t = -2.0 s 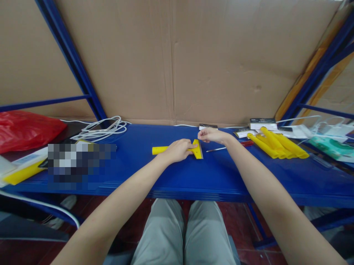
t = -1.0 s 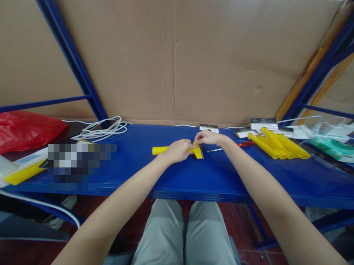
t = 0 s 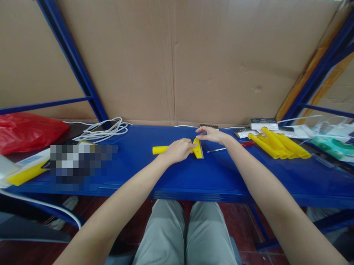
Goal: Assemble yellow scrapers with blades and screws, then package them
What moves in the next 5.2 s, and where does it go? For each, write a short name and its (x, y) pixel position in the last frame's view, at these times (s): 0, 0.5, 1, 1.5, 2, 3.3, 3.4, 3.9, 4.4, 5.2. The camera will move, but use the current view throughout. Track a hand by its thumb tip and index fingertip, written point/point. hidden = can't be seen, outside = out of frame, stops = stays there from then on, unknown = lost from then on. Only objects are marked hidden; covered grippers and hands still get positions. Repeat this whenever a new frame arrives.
yellow scraper: (180, 149) (178, 145) (177, 145) (172, 143) (175, 126) (178, 157) stops
left hand: (191, 150)/(197, 147) (188, 144)/(193, 141) (186, 144)/(191, 133) (182, 140)/(188, 130) (178, 126)/(179, 126) (192, 145)/(191, 145) (192, 145)/(191, 145) (192, 145)/(190, 145) (188, 143)/(189, 141) (188, 143)/(188, 141)
right hand: (196, 138)/(195, 133) (192, 138)/(192, 136) (189, 136)/(192, 135) (188, 133)/(192, 132) (219, 134)/(214, 133) (219, 137)/(217, 137) (220, 137)/(217, 138) (217, 137)/(214, 137) (194, 135)/(193, 133) (189, 136)/(193, 137)

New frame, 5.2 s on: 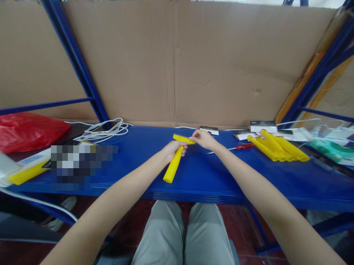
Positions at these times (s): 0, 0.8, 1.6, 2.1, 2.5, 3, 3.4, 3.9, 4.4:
yellow scraper: (177, 157) (177, 158) (177, 157) (178, 157) (177, 158) (177, 158) (177, 158) (174, 152) (159, 137)
left hand: (188, 144)/(188, 142) (188, 144)/(188, 143) (187, 143)/(188, 141) (188, 143)/(188, 141) (188, 143)/(189, 141) (188, 144)/(190, 141) (189, 142)/(189, 141) (182, 138)/(181, 135) (163, 124)/(163, 122)
right hand: (189, 138)/(193, 139) (192, 132)/(196, 135) (188, 136)/(191, 139) (187, 138)/(192, 139) (187, 139)/(189, 138) (187, 140)/(190, 139) (187, 137)/(190, 138) (222, 131)/(223, 132) (240, 149)/(238, 146)

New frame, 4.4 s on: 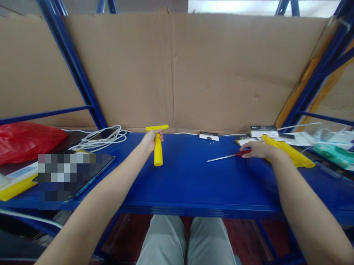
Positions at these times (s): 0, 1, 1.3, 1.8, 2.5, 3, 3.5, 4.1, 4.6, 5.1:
yellow scraper: (158, 144) (166, 159) (167, 159) (167, 160) (166, 159) (163, 159) stops
red-handled screwdriver: (232, 155) (212, 144) (210, 145) (210, 146) (209, 146) (204, 146) (203, 150) stops
left hand: (162, 131)/(161, 129) (178, 148)/(178, 148) (179, 148)/(179, 148) (179, 148)/(180, 148) (179, 148)/(178, 148) (176, 149)/(174, 149) (175, 151)/(173, 152) stops
right hand: (242, 155)/(240, 152) (222, 147)/(222, 146) (219, 148)/(218, 147) (218, 148)/(217, 147) (218, 147)/(218, 147) (214, 148)/(214, 146) (214, 152)/(214, 149) (213, 154)/(213, 152) stops

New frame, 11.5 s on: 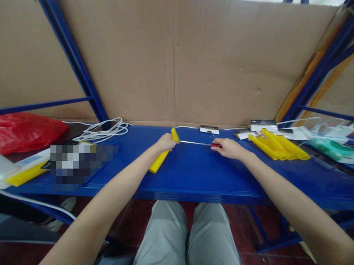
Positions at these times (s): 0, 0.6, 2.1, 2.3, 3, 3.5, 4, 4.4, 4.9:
right hand: (212, 147)/(212, 147) (215, 147)/(216, 147) (216, 146)/(218, 145) (216, 146)/(217, 146) (215, 147)/(215, 143) (215, 147)/(216, 146) (214, 148)/(216, 147) (216, 149)/(217, 148) (218, 149)/(219, 148)

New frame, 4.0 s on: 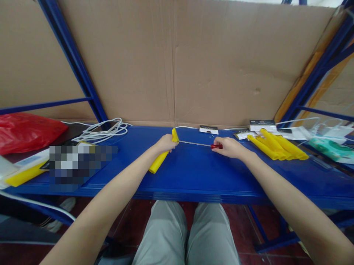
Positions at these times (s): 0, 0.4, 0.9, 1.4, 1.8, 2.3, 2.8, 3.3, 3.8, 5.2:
yellow scraper: (164, 152) (164, 153) (164, 152) (164, 152) (163, 152) (164, 151) (169, 153) (169, 153) (171, 154) (172, 151)
red-handled screwdriver: (205, 145) (205, 146) (207, 146) (207, 145) (207, 146) (207, 147) (212, 146) (217, 144) (217, 143) (220, 144)
left hand: (176, 145)/(176, 146) (176, 145)/(177, 147) (177, 145)/(177, 147) (177, 145)/(177, 146) (175, 142)/(174, 144) (176, 142)/(174, 137) (179, 148)/(179, 139) (180, 149)/(181, 141) (181, 150)/(182, 142) (180, 150)/(185, 145)
right hand: (213, 148)/(216, 147) (215, 149)/(216, 148) (217, 149)/(219, 148) (217, 148)/(217, 147) (217, 149)/(216, 147) (218, 152)/(216, 145) (221, 148)/(220, 149) (228, 146)/(227, 146) (217, 140)/(214, 139) (204, 138)/(201, 139)

